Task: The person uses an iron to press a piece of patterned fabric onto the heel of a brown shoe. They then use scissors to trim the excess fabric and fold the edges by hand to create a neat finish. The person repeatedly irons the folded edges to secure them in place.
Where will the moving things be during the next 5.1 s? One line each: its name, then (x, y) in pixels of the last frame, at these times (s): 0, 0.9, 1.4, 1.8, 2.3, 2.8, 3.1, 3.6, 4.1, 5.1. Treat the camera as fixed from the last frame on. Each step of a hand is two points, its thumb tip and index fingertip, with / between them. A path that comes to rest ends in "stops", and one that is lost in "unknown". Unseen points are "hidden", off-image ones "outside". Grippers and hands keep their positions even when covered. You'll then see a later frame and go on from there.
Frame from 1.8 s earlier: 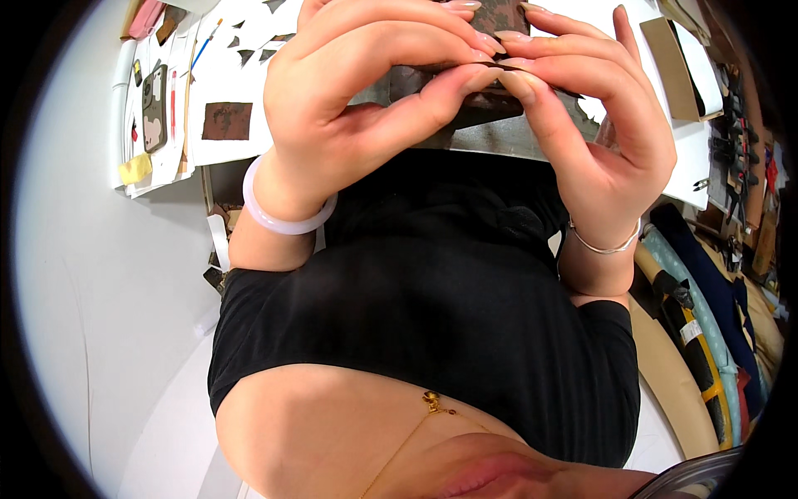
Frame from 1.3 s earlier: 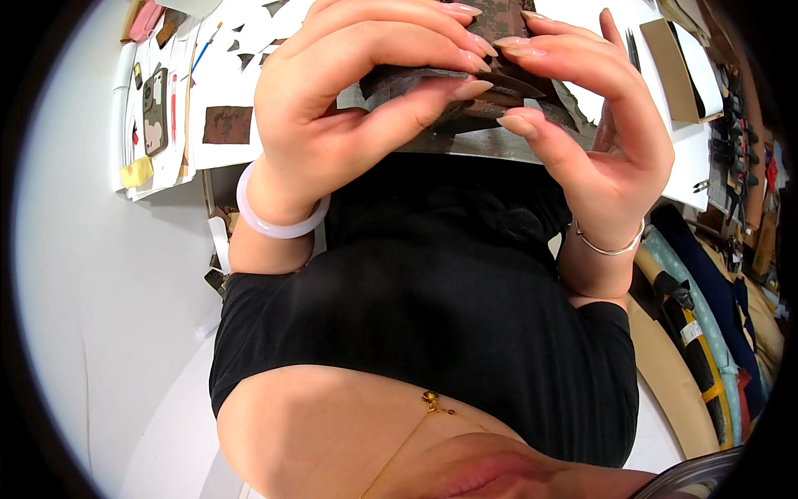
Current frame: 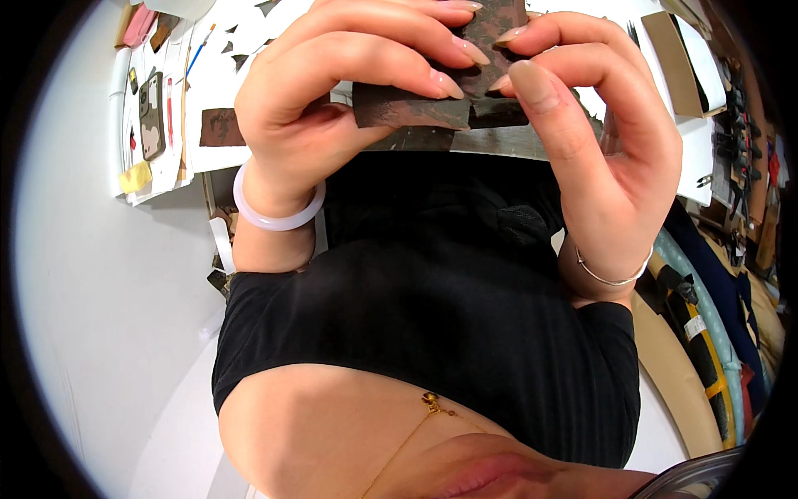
box covered in brown patterned fabric: (486, 62) (492, 60) (492, 64) (492, 65) (501, 72) (493, 69) (498, 67) stops
left hand: (435, 117)/(428, 84) (437, 110)/(420, 62) (449, 122)/(425, 58) (463, 115)/(453, 62) (425, 115)/(438, 86) (425, 124)/(437, 97) (423, 126)/(443, 101) (447, 115)/(465, 75) (442, 104)/(471, 70) (415, 115)/(443, 96)

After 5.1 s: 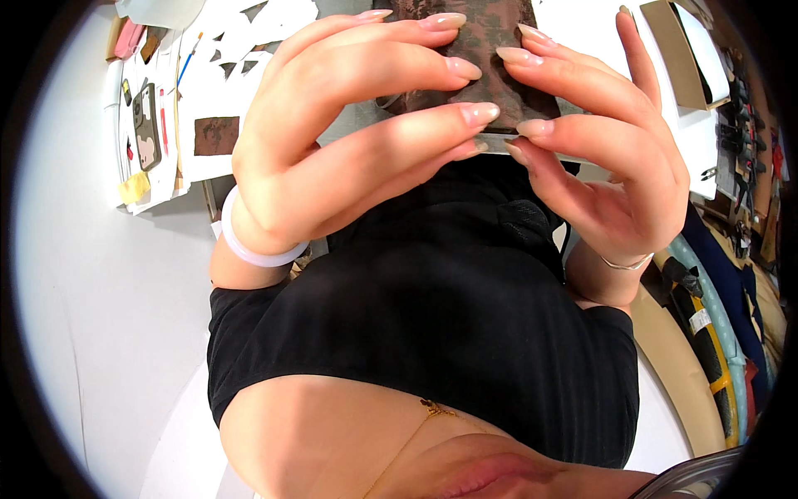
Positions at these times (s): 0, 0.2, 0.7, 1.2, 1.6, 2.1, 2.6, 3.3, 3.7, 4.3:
left hand: (399, 120)/(423, 101) (437, 141)/(458, 108) (436, 125)/(437, 86) (441, 130)/(429, 80) (439, 134)/(423, 80) (434, 146)/(426, 95) (411, 107)/(433, 77) (417, 106)/(448, 80) (413, 109)/(446, 93) (444, 153)/(443, 113)

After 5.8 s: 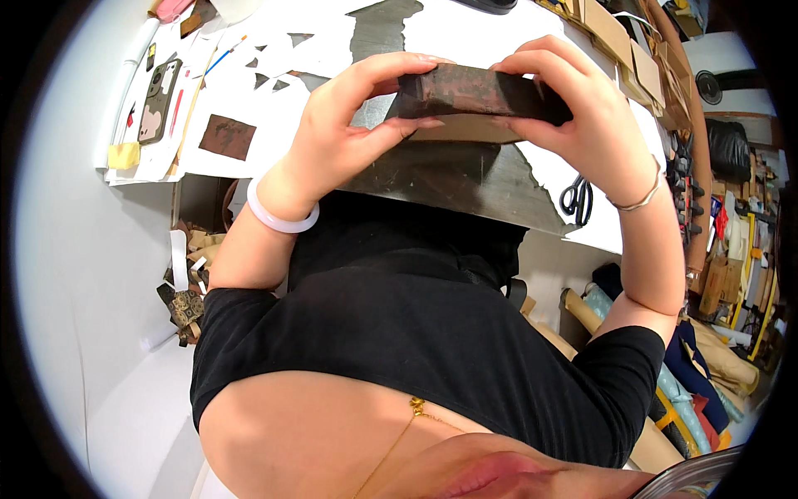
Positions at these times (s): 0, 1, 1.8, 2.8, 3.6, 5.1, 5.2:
box covered in brown patterned fabric: (480, 97) (454, 98) (456, 95) (455, 100) (438, 100) (411, 93) (411, 93)
left hand: (418, 122)/(429, 65) (437, 155)/(425, 59) (426, 129)/(427, 68) (429, 138)/(428, 75) (409, 130)/(420, 79) (412, 135)/(423, 83) (412, 135)/(423, 85)
right hand: (515, 123)/(507, 70) (439, 169)/(425, 96) (480, 108)/(448, 81) (460, 97)/(448, 69) (423, 88)/(407, 64) (408, 85)/(367, 50) (408, 85)/(365, 47)

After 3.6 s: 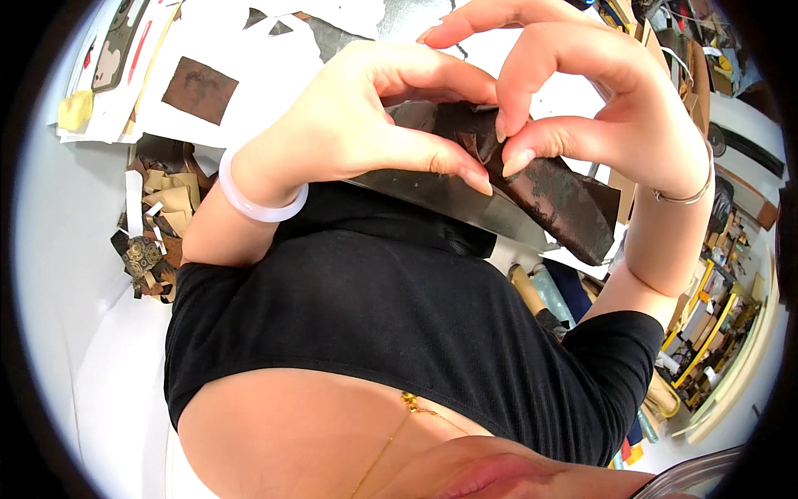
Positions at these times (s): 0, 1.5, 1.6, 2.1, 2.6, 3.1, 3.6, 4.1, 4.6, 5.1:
box covered in brown patterned fabric: (524, 172) (499, 155) (499, 156) (499, 160) (518, 165) (519, 161) (507, 125) (503, 138) (525, 142) (529, 143)
left hand: (465, 175)/(499, 112) (469, 189)/(502, 122) (470, 191)/(501, 124) (469, 197)/(502, 130) (465, 187)/(502, 116) (465, 181)/(504, 109) (464, 186)/(480, 116) (425, 167)/(456, 137) (449, 183)/(488, 171) (447, 168)/(487, 164)
right hand: (520, 162)/(515, 118) (512, 165)/(473, 75) (513, 165)/(472, 70) (512, 166)/(463, 54) (499, 50)/outside (539, 232)/(571, 128) (458, 202)/(521, 144) (450, 195)/(511, 168) (476, 200)/(525, 192) (485, 197)/(516, 193)

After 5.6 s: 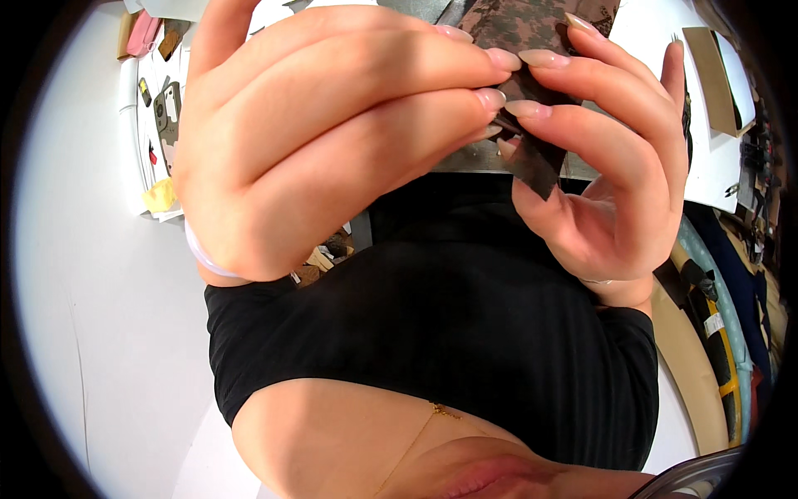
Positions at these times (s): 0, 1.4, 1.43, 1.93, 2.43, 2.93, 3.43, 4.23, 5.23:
box covered in brown patterned fabric: (526, 52) (515, 51) (512, 52) (512, 48) (516, 47) (526, 52) (520, 53) (525, 61) (479, 90)
left hand: (417, 122)/(445, 99) (409, 122)/(431, 96) (407, 124)/(429, 98) (409, 125)/(431, 100) (411, 126)/(433, 101) (413, 121)/(436, 96) (439, 128)/(424, 92) (509, 131)/(439, 79) (466, 192)/(413, 8)
right hand: (504, 159)/(536, 102) (516, 154)/(535, 115) (515, 154)/(535, 116) (513, 132)/(518, 93) (545, 116)/(530, 98) (558, 161)/(544, 104) (541, 153)/(521, 121) (618, 204)/(538, 92) (564, 119)/(493, 85)

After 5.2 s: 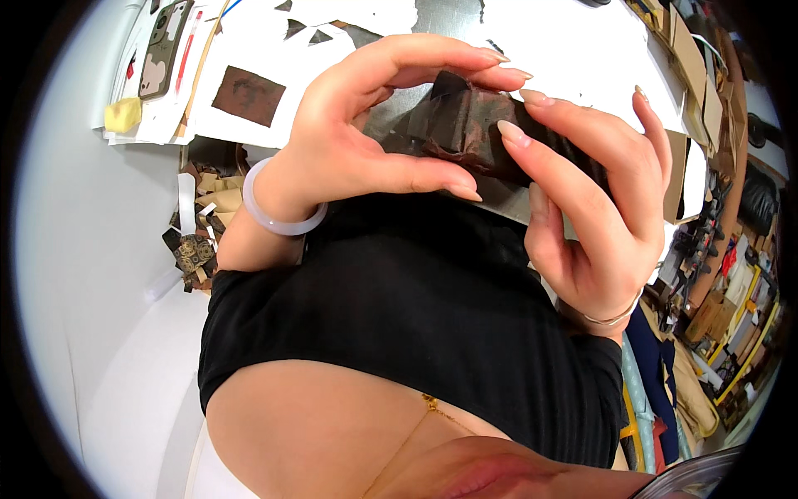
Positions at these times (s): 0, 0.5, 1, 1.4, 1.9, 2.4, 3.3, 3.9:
box covered in brown patterned fabric: (505, 135) (493, 141) (485, 149) (488, 143) (491, 144) (502, 138) (495, 149) (495, 150)
left hand: (459, 208)/(490, 50) (415, 117)/(469, 99) (380, 103)/(471, 108) (377, 111)/(480, 114) (391, 107)/(477, 121) (389, 110)/(473, 114) (388, 122)/(461, 137) (430, 173)/(475, 135)
right hand: (552, 177)/(520, 137) (483, 180)/(513, 140) (499, 169)/(520, 143) (536, 160)/(541, 146) (500, 181)/(521, 162) (482, 181)/(495, 166) (451, 238)/(495, 174) (485, 248)/(502, 172)

